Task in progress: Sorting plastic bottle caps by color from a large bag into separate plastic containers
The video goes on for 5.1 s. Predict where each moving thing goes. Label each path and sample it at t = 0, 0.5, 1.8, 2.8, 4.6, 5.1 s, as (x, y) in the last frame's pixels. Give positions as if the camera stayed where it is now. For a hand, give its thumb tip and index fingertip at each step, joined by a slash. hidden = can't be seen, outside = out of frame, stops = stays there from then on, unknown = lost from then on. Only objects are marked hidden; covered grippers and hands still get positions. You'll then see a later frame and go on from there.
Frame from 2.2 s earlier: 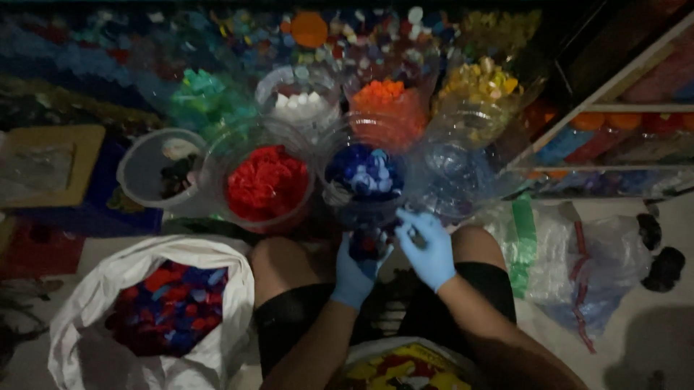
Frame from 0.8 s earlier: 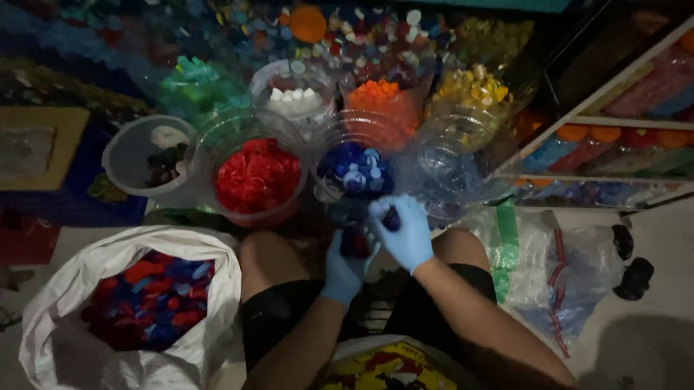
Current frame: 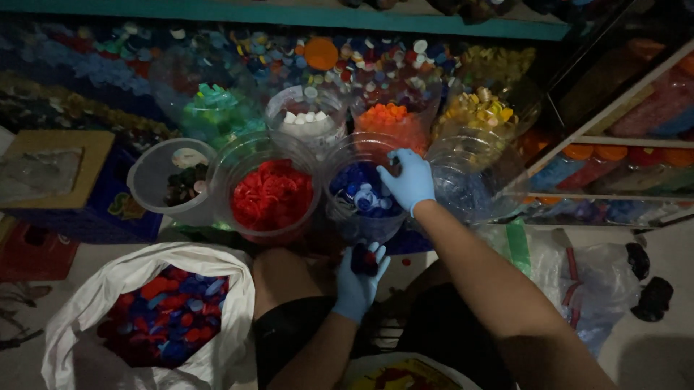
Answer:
left hand: (350, 246)/(362, 240) (354, 239)/(367, 237) (363, 234)/(376, 242) (354, 248)/(365, 245) (368, 260)/(372, 248) (364, 253)/(370, 243)
right hand: (380, 172)/(390, 159) (393, 283)/(397, 271) (382, 275)/(385, 258) (387, 194)/(393, 178) (389, 186)/(391, 188) (386, 186)/(391, 186)

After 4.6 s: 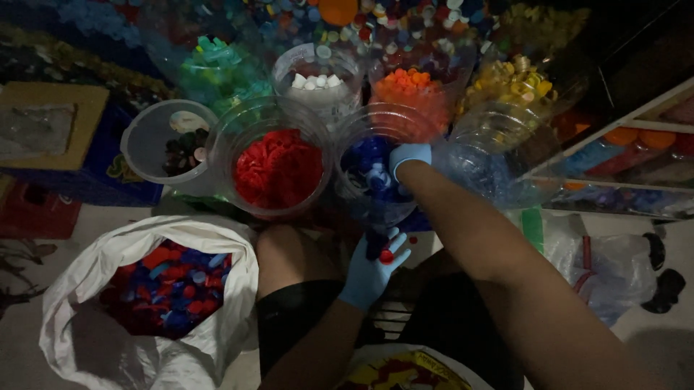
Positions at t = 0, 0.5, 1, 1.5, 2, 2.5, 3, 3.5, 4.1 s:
red bottle cap: (386, 256) (386, 253) (385, 253) (386, 255) (383, 254) (387, 254) (387, 250) (395, 253) (409, 256)
right hand: (403, 161)/(404, 163) (399, 159)/(404, 160) (398, 161)/(404, 157) (376, 113)/(382, 98) (296, 132)/(295, 119) (284, 124)/(284, 118) (407, 234)/(402, 230) (379, 266)/(391, 251) (392, 253)/(395, 248)

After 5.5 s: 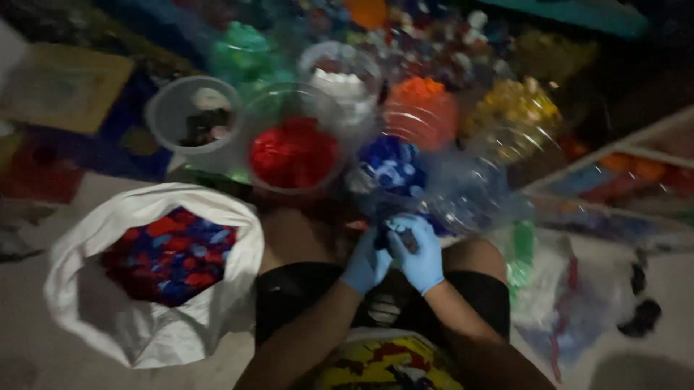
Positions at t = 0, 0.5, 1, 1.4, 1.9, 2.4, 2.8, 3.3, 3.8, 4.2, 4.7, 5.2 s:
small bunch of blue bottle caps: hidden hidden (416, 220) (403, 140) hidden hidden hidden hidden hidden hidden hidden hidden
small bunch of blue bottle caps: hidden hidden hidden hidden hidden hidden hidden (425, 202) (412, 136) hidden hidden hidden
red bottle cap: hidden hidden hidden hidden hidden hidden hidden hidden (380, 234) (382, 233) (388, 230) (394, 235)
left hand: (393, 227)/(398, 223) (386, 226)/(389, 229) (385, 225)/(393, 228) (382, 223)/(389, 222) (382, 217)/(393, 214) (386, 225)/(390, 228) (394, 224)/(393, 233) (381, 223)/(389, 224) (380, 224)/(387, 223) (381, 221)/(388, 222) (385, 216)/(393, 218) (392, 226)/(398, 228)
right hand: (386, 232)/(393, 220) (386, 238)/(393, 212) (407, 224)/(414, 206) (397, 148)/(396, 127) (419, 207)/(423, 189) (393, 240)/(394, 223) (392, 239)/(394, 225) (408, 199)/(419, 191) (399, 143)/(412, 127) (401, 139)/(415, 123) (414, 243)/(420, 226) (400, 249)/(392, 225)

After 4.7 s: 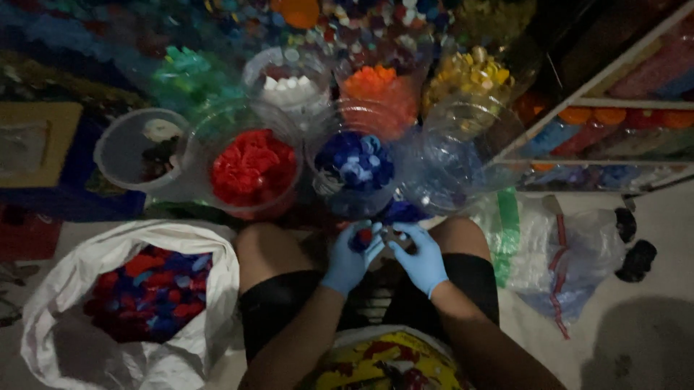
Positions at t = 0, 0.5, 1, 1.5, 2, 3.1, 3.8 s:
handful of blue and red bottle caps: (360, 239) (370, 244) (373, 247) (368, 256) (372, 260) (371, 255) (367, 253)
red bottle cap: (365, 235) (373, 238) (380, 241) (386, 244) (384, 250) hidden hidden
left hand: (360, 222)/(369, 222) (370, 230)/(377, 231) (378, 250)/(379, 233) (384, 267)/(385, 244) (371, 234)/(377, 243) (362, 235)/(373, 241) (363, 231)/(371, 234)
right hand: (391, 244)/(394, 226) (380, 252)/(368, 230) (378, 255)/(377, 236) (378, 256)/(384, 240) (379, 259)/(379, 245) (208, 156)/(217, 125) (318, 208)/(316, 189)

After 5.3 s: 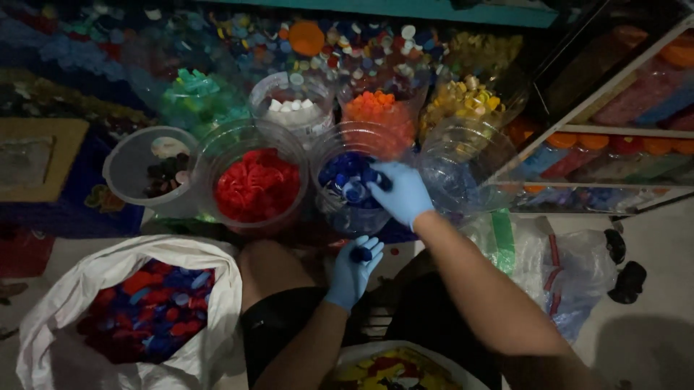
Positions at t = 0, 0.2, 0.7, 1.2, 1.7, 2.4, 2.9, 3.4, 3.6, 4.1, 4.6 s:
handful of blue and red bottle caps: (360, 255) (359, 254) (360, 256) (364, 255) (366, 256) (353, 253) (352, 256) (357, 252) (357, 251) (366, 254) (374, 188)
small bunch of blue bottle caps: (376, 179) (369, 162) hidden hidden hidden hidden hidden hidden hidden hidden hidden
left hand: (357, 240)/(367, 236) (360, 245)/(365, 236) (362, 245)/(366, 235) (362, 238)/(369, 234) (363, 239)/(371, 235) (357, 239)/(364, 237) (354, 238)/(363, 235) (345, 230)/(367, 229) (337, 228)/(367, 226) (341, 227)/(373, 226) (334, 235)/(364, 228)
right hand: (371, 187)/(373, 169) (365, 171)/(366, 159) (367, 165)/(372, 152) (381, 274)/(380, 258) (368, 267)/(369, 249) (361, 175)/(364, 158) (361, 161)/(366, 148) (378, 272)/(377, 262) (374, 271)/(375, 260) (365, 263)/(364, 247) (366, 195)/(368, 174)

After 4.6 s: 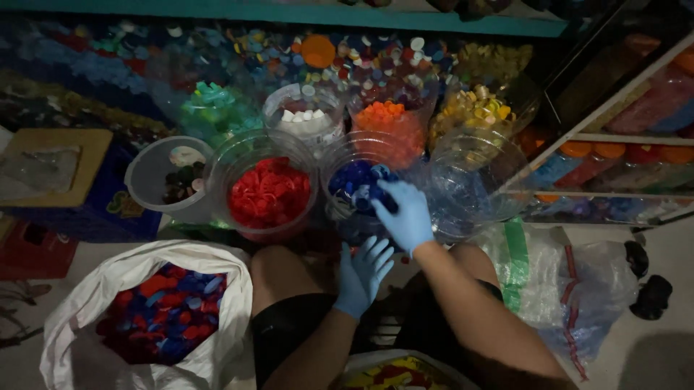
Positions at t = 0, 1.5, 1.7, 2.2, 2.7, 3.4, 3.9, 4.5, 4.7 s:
left hand: (343, 244)/(373, 238) (231, 272)/(236, 262) (171, 301)/(172, 297) (174, 325)/(169, 323) (167, 324)/(173, 319) (160, 326)/(157, 318) (182, 315)/(157, 309) (214, 306)/(195, 301) (201, 308)/(188, 305)
right hand: (375, 204)/(377, 184) (520, 218)/(528, 209) (492, 186)/(500, 176) (486, 178)/(496, 169) (491, 210)/(500, 205) (484, 195)/(482, 199) (405, 294)/(401, 266) (384, 278)/(380, 273) (391, 256)/(383, 259)

